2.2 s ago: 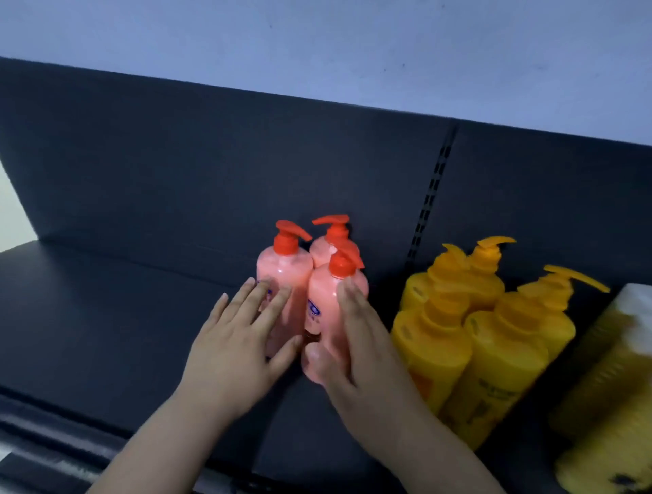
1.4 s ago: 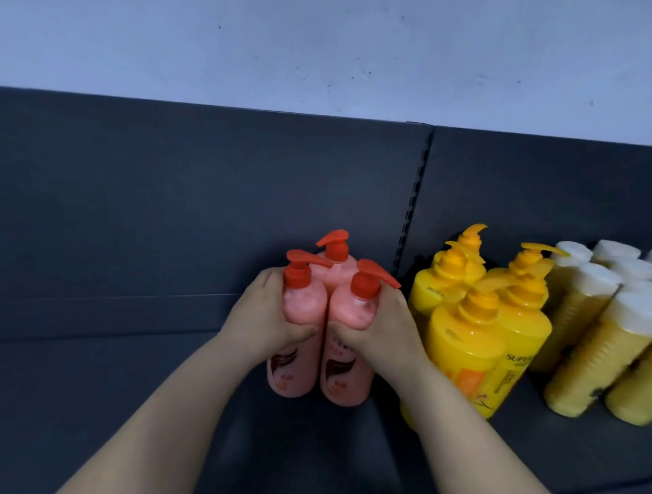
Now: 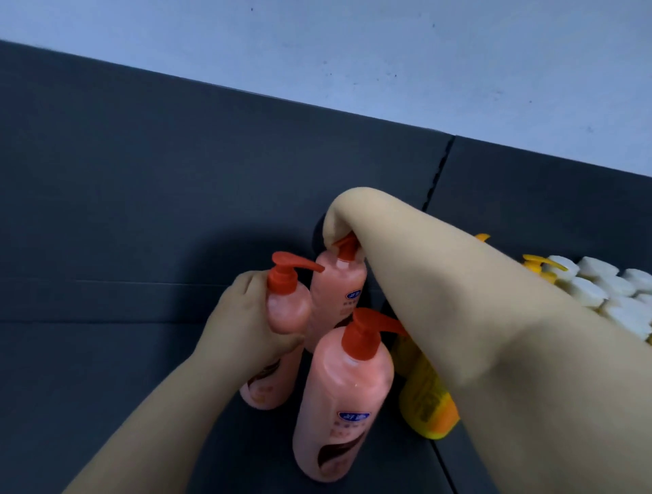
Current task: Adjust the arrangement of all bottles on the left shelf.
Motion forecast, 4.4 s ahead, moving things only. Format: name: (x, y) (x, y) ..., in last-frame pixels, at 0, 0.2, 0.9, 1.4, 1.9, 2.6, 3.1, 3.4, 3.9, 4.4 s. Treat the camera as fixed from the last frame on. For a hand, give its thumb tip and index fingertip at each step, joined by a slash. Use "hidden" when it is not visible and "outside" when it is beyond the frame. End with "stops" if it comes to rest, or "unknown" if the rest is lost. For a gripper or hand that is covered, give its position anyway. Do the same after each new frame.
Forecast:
pink pump bottle: (277, 341) (276, 343) (278, 340) (281, 346) (302, 341) (317, 346) (347, 355) stops
pink pump bottle: (342, 397) (342, 397) (342, 397) (342, 397) (342, 406) (344, 415) (332, 431) (338, 432) (329, 410) (329, 411)
left hand: (304, 338)/(280, 273) (302, 343)/(279, 278) (306, 340)/(281, 271) (288, 351)/(277, 268) (304, 343)/(295, 269) (297, 317)/(309, 275) (368, 422)/(354, 374) (369, 420)/(357, 356) (269, 348)/(260, 325) (290, 378)/(286, 318)
right hand: (340, 253)/(351, 264) (325, 265)/(325, 257) (331, 259)/(312, 249) (321, 229)/(321, 216) (348, 372)/(354, 329) (340, 360)/(337, 309) (325, 366)/(329, 323) (332, 366)/(326, 311) (389, 443)/(391, 339) outside/(340, 359)

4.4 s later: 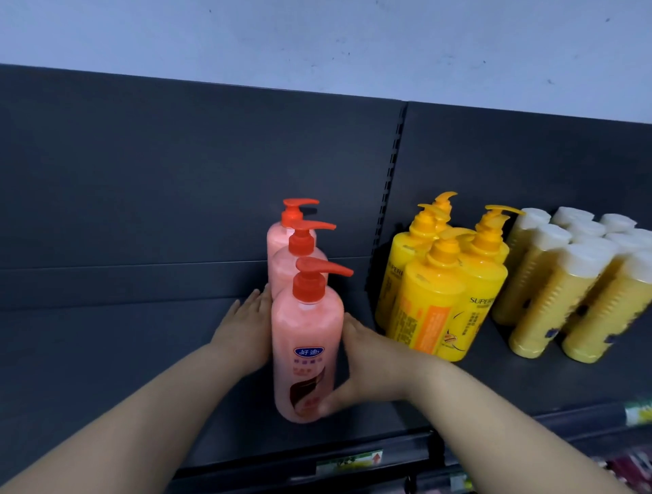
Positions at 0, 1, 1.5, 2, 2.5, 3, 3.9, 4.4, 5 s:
pink pump bottle: (287, 269) (287, 269) (299, 269) (303, 269) (301, 274) (307, 276) (350, 273) (385, 272) (385, 272)
pink pump bottle: (307, 346) (327, 337) (327, 337) (327, 337) (328, 338) (335, 341) (315, 345) stops
pink pump bottle: (281, 238) (281, 238) (287, 240) (300, 237) (387, 248) stops
left hand: (279, 331)/(273, 280) (262, 298)/(249, 259) (279, 286)/(270, 278) (281, 288)/(281, 284) (294, 320)/(290, 311) (305, 318)/(300, 301) (430, 240)/(420, 193) (510, 267)/(487, 224) (415, 230)/(443, 205)
right hand: (314, 414)/(317, 306) (378, 319)/(370, 260) (311, 237)/(314, 223) (318, 233)/(319, 222) (306, 280)/(305, 250) (330, 286)/(309, 257) (472, 231)/(457, 202) (567, 275)/(544, 241) (512, 184)/(498, 166)

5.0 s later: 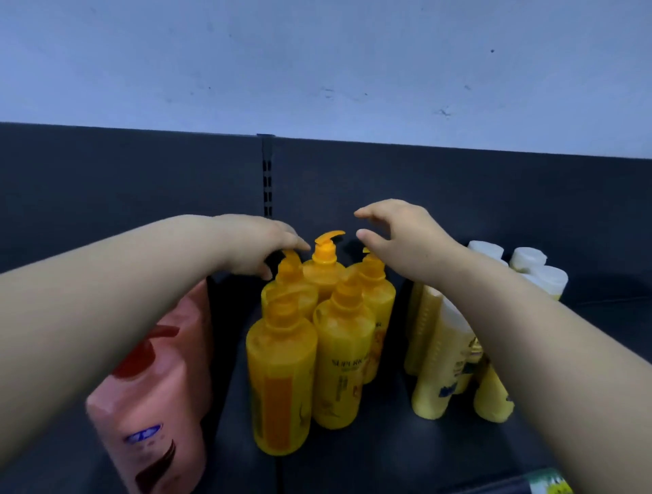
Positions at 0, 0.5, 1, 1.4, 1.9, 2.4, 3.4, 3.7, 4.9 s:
yellow pump bottle: (288, 290) (282, 289) (286, 279) (285, 279) (298, 266) stops
yellow pump bottle: (324, 270) (324, 268) (335, 266) (334, 265) (354, 249) stops
yellow pump bottle: (281, 377) (281, 377) (281, 377) (281, 377) (281, 377) (278, 367) (266, 339) (269, 338) (292, 329)
yellow pump bottle: (341, 356) (341, 356) (341, 356) (341, 356) (341, 356) (338, 344) (329, 316) (329, 316) (364, 316)
yellow pump bottle: (375, 311) (375, 311) (375, 311) (375, 311) (375, 311) (375, 311) (378, 329) (363, 373) (332, 381)
left hand: (272, 276)/(311, 246) (284, 284)/(293, 261) (303, 256)/(285, 241) (301, 256)/(283, 236) (328, 265)/(309, 270) (290, 302)/(290, 270) (275, 282)/(276, 250) (277, 281)/(279, 249) (307, 278)/(312, 252)
right hand: (357, 226)/(352, 205) (330, 251)/(313, 237) (336, 254)/(338, 238) (334, 253)/(338, 236) (332, 295)/(313, 279) (340, 297)/(318, 276) (380, 293)/(371, 263) (359, 325)/(338, 294) (348, 281)/(339, 257)

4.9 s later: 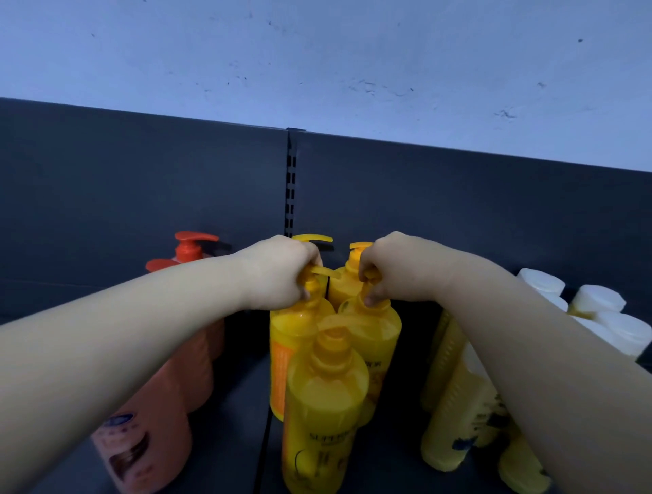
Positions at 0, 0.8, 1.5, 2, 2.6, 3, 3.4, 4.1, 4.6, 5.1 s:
yellow pump bottle: (309, 253) (301, 268) (319, 278) (317, 270) stops
yellow pump bottle: (348, 277) (353, 280) (363, 277) (373, 277) stops
yellow pump bottle: (292, 341) (291, 334) (291, 334) (288, 339) (275, 308) stops
yellow pump bottle: (374, 341) (373, 337) (373, 337) (372, 343) (357, 326) stops
yellow pump bottle: (323, 413) (323, 413) (323, 413) (323, 413) (322, 422) (335, 413) (331, 409) (294, 359) stops
left hand: (312, 289)/(323, 261) (314, 259)/(314, 231) (325, 252)/(323, 228) (315, 295)/(321, 259) (338, 383)/(345, 301) (346, 368)/(355, 290) (340, 355)/(343, 265) outside/(417, 408) outside outside
right hand: (358, 299)/(354, 270) (355, 263)/(354, 238) (352, 246)/(357, 233) (362, 309)/(359, 273) (315, 348)/(316, 310) (330, 345)/(331, 304) (331, 339)/(329, 293) outside/(460, 404) outside outside

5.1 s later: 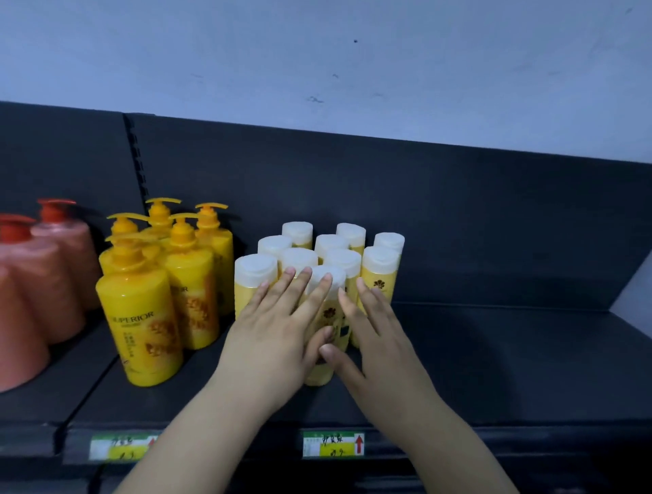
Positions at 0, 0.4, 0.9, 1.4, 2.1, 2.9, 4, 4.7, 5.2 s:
yellow bottle with white cap: (297, 235) (297, 235) (297, 235) (304, 238) (302, 236) (301, 234) (294, 215) stops
yellow bottle with white cap: (350, 236) (350, 236) (350, 236) (346, 232) (325, 230) stops
yellow bottle with white cap: (274, 247) (274, 247) (274, 247) (274, 247) (274, 247) (274, 247) (301, 241) (299, 241) (297, 226)
yellow bottle with white cap: (298, 262) (298, 262) (298, 262) (298, 262) (298, 262) (298, 262) (298, 262) (298, 262) (295, 287)
left hand: (325, 327)/(318, 285) (294, 255)/(297, 209) (301, 213)/(309, 194) (299, 235)/(302, 219) (293, 234)/(301, 216) (300, 229)/(301, 215) (294, 247)/(320, 240) (289, 242)/(317, 230) (295, 275)/(318, 245)
right hand: (327, 346)/(337, 279) (303, 265)/(322, 218) (318, 210)/(336, 176) (332, 227)/(346, 221) (316, 232)/(325, 223) (323, 216)/(329, 214) (323, 245)/(331, 230) (315, 244)/(326, 227) (330, 269)/(320, 247)

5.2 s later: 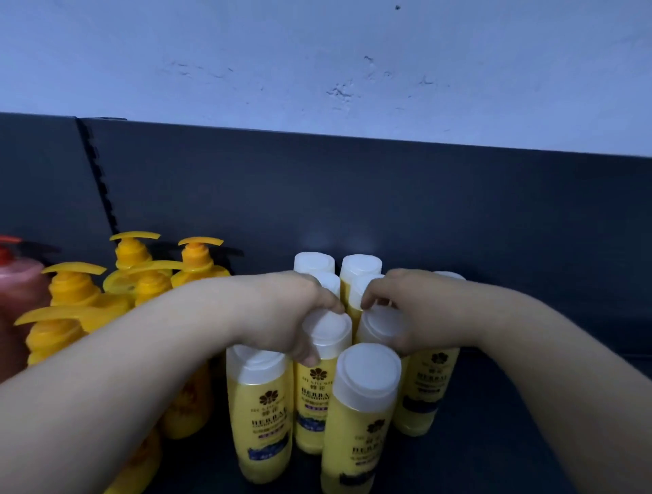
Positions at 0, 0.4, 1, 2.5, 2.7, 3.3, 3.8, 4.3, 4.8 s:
yellow bottle with white cap: (321, 379) (319, 368) (321, 362) (321, 309) stops
yellow bottle with white cap: (383, 328) (370, 321) (375, 315) (368, 308) stops
yellow bottle with white cap: (261, 413) (261, 413) (261, 413) (324, 416) (326, 410) (325, 420) (343, 455) stops
yellow bottle with white cap: (360, 420) (360, 420) (360, 420) (384, 406) (385, 406) (384, 407) (387, 418) stops
yellow bottle with white cap: (426, 385) (426, 385) (426, 385) (426, 385) (426, 385) (426, 385) (437, 371) (436, 372) (498, 441)
yellow bottle with white cap: (449, 277) (449, 277) (449, 277) (449, 277) (449, 277) (449, 277) (451, 286) (458, 286) (509, 321)
left hand: (321, 359)/(352, 304) (324, 340)/(340, 292) (324, 331)/(333, 295) (353, 390)/(360, 326) (358, 373)/(363, 317) (369, 355)/(364, 319) (453, 315)/(432, 299) (465, 339)/(443, 302) (549, 420)/(525, 366)
right hand: (373, 348)/(355, 306) (362, 333)/(350, 302) (366, 336)/(350, 289) (383, 388)/(355, 322) (384, 385)/(359, 319) (381, 389)/(361, 322) (450, 292)/(438, 270) (449, 298)/(446, 284) (500, 352)/(487, 315)

